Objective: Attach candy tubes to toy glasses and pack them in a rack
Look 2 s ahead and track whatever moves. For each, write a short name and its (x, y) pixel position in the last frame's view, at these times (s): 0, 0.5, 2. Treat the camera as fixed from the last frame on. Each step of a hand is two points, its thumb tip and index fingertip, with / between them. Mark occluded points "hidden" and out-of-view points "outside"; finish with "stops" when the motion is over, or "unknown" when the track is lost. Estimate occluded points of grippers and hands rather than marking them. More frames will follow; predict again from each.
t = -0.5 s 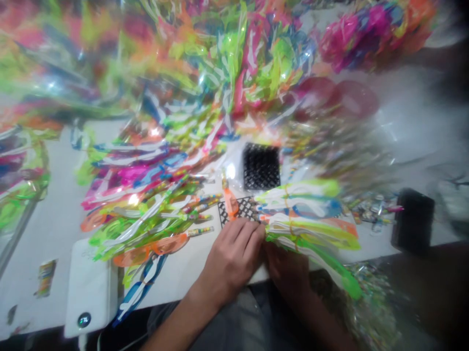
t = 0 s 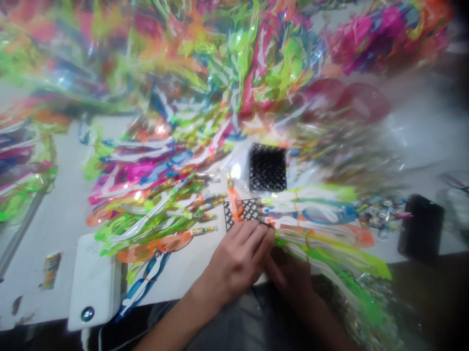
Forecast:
lime toy glasses with candy tube: (333, 250) (316, 233) (316, 233)
orange toy glasses with candy tube: (235, 205) (235, 205) (346, 316)
left hand: (272, 244)/(279, 237) (258, 241)/(259, 219) (219, 270)/(221, 252)

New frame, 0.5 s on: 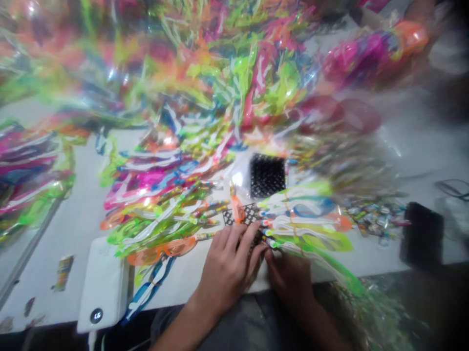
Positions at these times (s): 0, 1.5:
orange toy glasses with candy tube: (237, 209) (342, 314)
left hand: (259, 245)/(260, 224) (223, 271)/(225, 254)
right hand: (271, 251)/(264, 248) (270, 273)/(261, 261)

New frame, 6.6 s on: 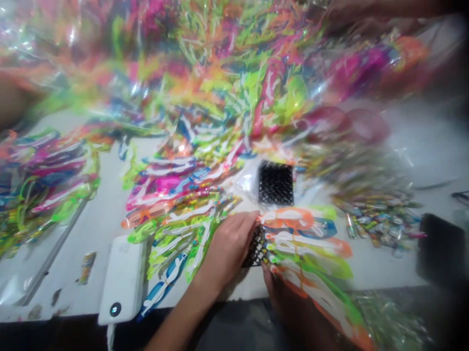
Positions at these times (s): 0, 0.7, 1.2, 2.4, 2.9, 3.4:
green toy glasses with candy tube: (202, 244) (202, 244) (195, 214) (304, 251) (300, 245) (300, 245)
green toy glasses with candy tube: hidden hidden hidden (198, 244) (200, 233) (209, 223)
left hand: (253, 230)/(263, 216) (195, 222)/(214, 211) (232, 241)/(237, 249) (256, 244)/(263, 238) (214, 239)/(215, 223) (223, 265)/(238, 247)
right hand: (262, 270)/(261, 255) (258, 271)/(264, 260) (272, 272)/(270, 265) (259, 269)/(263, 253) (274, 276)/(270, 268) unknown

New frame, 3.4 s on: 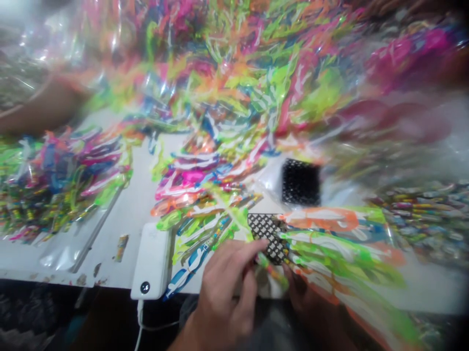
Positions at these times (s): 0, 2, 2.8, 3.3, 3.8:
green toy glasses with candy tube: (236, 216) (341, 285) stops
green toy glasses with candy tube: (202, 234) (202, 234) (244, 231) (291, 246) (243, 214)
left hand: (248, 259)/(265, 242) (230, 232)/(232, 222) (273, 232)/(274, 219) (282, 305)/(307, 295) (258, 249)/(262, 221)

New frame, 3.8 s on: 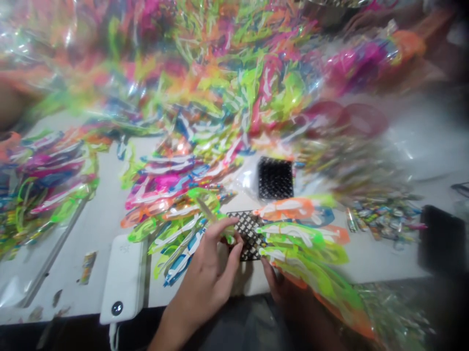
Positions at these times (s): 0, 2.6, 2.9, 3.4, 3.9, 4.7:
blue toy glasses with candy tube: (181, 260) (181, 260) (181, 260) (185, 256) (212, 211) (232, 233)
green toy glasses with candy tube: (214, 214) (289, 220) stops
left hand: (235, 248)/(236, 220) (256, 224)/(261, 221) (231, 230)/(228, 216) (220, 255)/(221, 251) (234, 295)/(230, 284) (243, 247)/(242, 240)

